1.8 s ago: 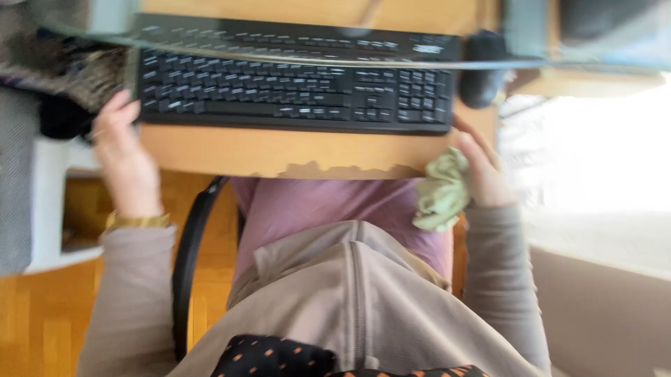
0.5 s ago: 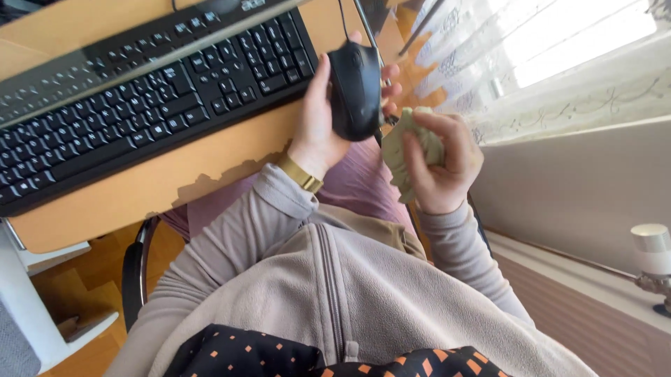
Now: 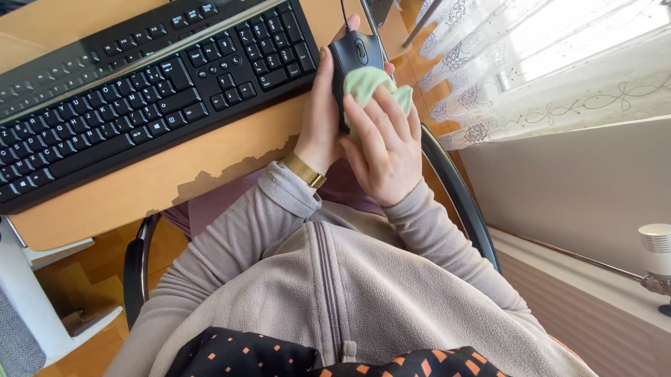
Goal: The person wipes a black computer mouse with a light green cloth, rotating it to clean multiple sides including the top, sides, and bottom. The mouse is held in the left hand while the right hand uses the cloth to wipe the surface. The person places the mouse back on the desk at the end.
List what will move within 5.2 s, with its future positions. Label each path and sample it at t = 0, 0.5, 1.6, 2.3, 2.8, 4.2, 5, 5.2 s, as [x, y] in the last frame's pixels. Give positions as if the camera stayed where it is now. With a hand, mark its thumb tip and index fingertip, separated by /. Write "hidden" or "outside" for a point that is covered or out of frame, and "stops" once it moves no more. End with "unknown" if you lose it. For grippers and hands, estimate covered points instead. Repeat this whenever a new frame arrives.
black wired computer mouse: [358, 75] hidden hidden [356, 76] hidden [323, 74] [328, 79] [331, 102]
light green cloth: [373, 96] [353, 62] [357, 68] [376, 114] [357, 69] [364, 85] [360, 106] [365, 103]
left hand: [322, 47]/[353, 18] [328, 44]/[369, 24] [335, 48]/[357, 43] [315, 44]/[375, 51] [323, 46]/[369, 30] [319, 51]/[367, 36] [304, 53]/[357, 43] [306, 51]/[358, 53]
right hand: [345, 134]/[349, 100] [319, 86]/[335, 32] [323, 74]/[333, 27] [338, 158]/[351, 117] [322, 84]/[333, 37] [325, 117]/[359, 51] [331, 152]/[338, 108] [331, 158]/[344, 103]

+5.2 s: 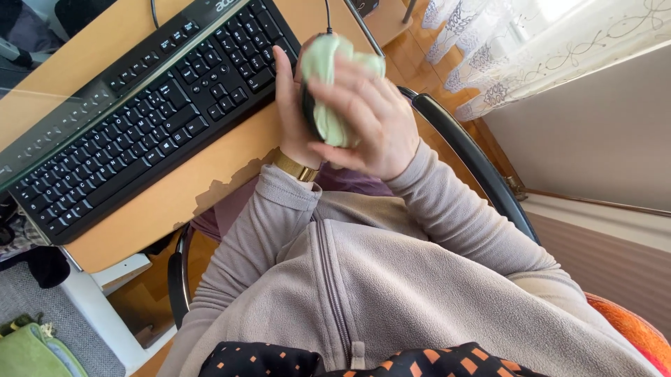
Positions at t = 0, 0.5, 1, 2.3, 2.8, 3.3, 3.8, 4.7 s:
black wired computer mouse: [318, 94] [315, 95] [314, 95] [322, 94] [330, 66] [350, 61] [345, 71] [342, 66]
light green cloth: [335, 86] [334, 82] [331, 82] [344, 87] [337, 94] [378, 105] [360, 138] [342, 110]
left hand: [273, 48]/[324, 38] [270, 49]/[337, 30] [266, 47]/[333, 38] [274, 43]/[338, 25] [278, 41]/[326, 43] [322, 33]/[340, 18] [320, 41]/[338, 26] [303, 32]/[334, 13]
right hand: [313, 147]/[315, 90] [307, 149]/[315, 70] [307, 147]/[311, 79] [314, 156]/[326, 44] [333, 148]/[314, 123] [349, 111]/[401, 48] [364, 129]/[362, 123] [323, 166]/[332, 95]

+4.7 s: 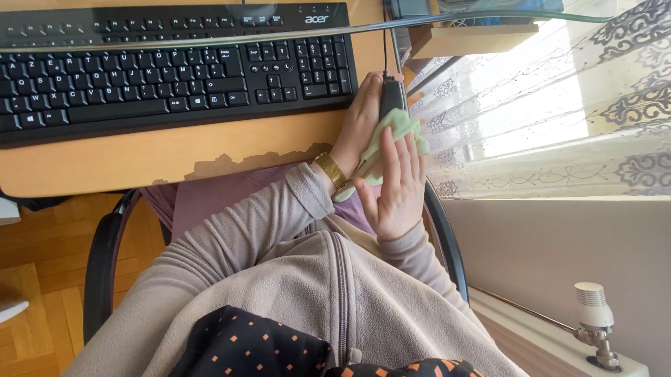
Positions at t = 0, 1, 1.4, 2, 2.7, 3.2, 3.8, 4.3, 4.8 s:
black wired computer mouse: [391, 113] [391, 113] [391, 134] [397, 134] [394, 134] [394, 132] [389, 121] [380, 119] [384, 109]
light green cloth: [388, 145] [392, 140] [406, 141] [412, 150] [415, 140] [421, 135] [397, 158] [375, 187] [376, 133]
left hand: [379, 75]/[402, 75] [408, 98]/[408, 89] [418, 118]/[414, 91] [420, 135]/[408, 101] [416, 129]/[404, 101] [416, 130]/[403, 102] [387, 92]/[390, 80] [352, 74]/[393, 69] [358, 76]/[398, 89]
right hand: [351, 182]/[385, 130] [446, 120]/[422, 89] [470, 104]/[418, 96] [470, 96]/[421, 94] [469, 114]/[434, 104] [487, 102]/[448, 98] [390, 149]/[426, 118] [394, 152]/[411, 150] [337, 173]/[365, 116]

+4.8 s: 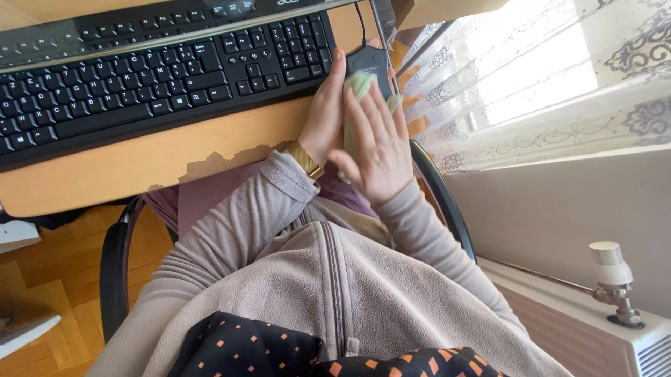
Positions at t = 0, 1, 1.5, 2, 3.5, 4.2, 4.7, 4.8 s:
light green cloth: [362, 110] [360, 101] [377, 122] [359, 96] [367, 91] [380, 125] [367, 95] [365, 89]
left hand: [336, 52]/[380, 62] [340, 56]/[370, 36] [337, 56]/[363, 42] [339, 60]/[362, 37] [341, 53]/[368, 44] [335, 52]/[364, 38] stops
right hand: [327, 155]/[349, 94] [323, 135]/[350, 68] [337, 156]/[377, 100] [320, 130]/[350, 64] [332, 103]/[363, 46] [342, 154]/[379, 107] [342, 118]/[351, 71] [341, 104]/[351, 57]

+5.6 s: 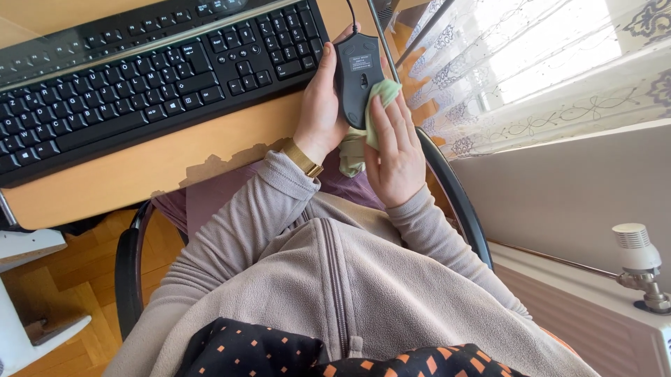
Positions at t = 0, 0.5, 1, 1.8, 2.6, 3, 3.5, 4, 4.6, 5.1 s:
black wired computer mouse: [359, 80] [365, 82] [358, 70] [347, 69] [359, 91] [353, 79] [356, 74] [354, 77] [361, 72] [362, 73]
light green cloth: [373, 120] [391, 121] [360, 94] [337, 97] [391, 106] [382, 102] [372, 89] [370, 97] [364, 95] [361, 111]
left hand: [326, 45]/[354, 28] [340, 44]/[384, 54] [339, 76]/[345, 44] [317, 93]/[334, 54] [342, 58]/[391, 44] [334, 51]/[370, 32] [337, 52]/[374, 34] [345, 54]/[373, 49] [322, 44]/[366, 26] [312, 46]/[359, 26]
right hand: [372, 135]/[375, 99] [393, 143]/[389, 113] [331, 133]/[341, 78] [304, 136]/[315, 90] [366, 139]/[401, 83] [361, 130]/[389, 78] [336, 126]/[369, 63] [342, 57]/[376, 14] [336, 139]/[352, 80] [318, 54]/[332, 37]

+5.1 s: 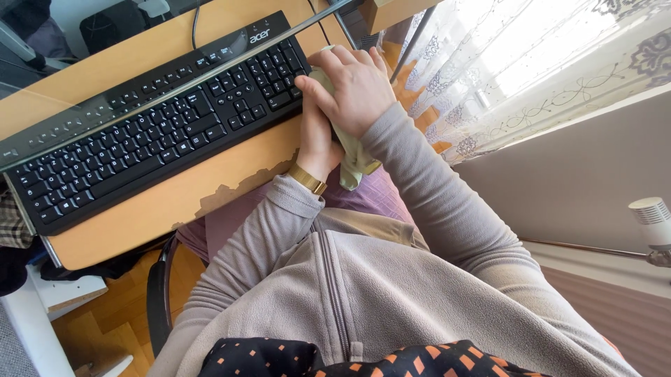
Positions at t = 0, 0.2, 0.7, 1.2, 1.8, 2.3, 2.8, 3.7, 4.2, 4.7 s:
black wired computer mouse: [342, 90] [342, 90] [342, 91] [337, 91] [336, 86] [327, 85] [325, 89] [322, 98] [330, 91] [325, 95]
light green cloth: [346, 124] [338, 90] [355, 125] [356, 92] [356, 126] [347, 91] [354, 95] [341, 84] [343, 134] [347, 91]
left hand: [295, 75]/[334, 51] [294, 73]/[335, 49] [308, 69]/[355, 62] [325, 78]/[365, 65] [303, 73]/[325, 47] [320, 102]/[322, 70] [306, 80]/[338, 58] [302, 75]/[352, 56] [295, 69]/[348, 66] [300, 73]/[357, 61]
right hand: [298, 80]/[311, 64] [302, 103]/[311, 61] [325, 163]/[333, 120] [329, 127]/[356, 74] [314, 174]/[338, 116] [305, 119]/[352, 59] [308, 123]/[331, 70] [309, 136]/[329, 74] [321, 174]/[320, 129] [313, 139]/[336, 79]

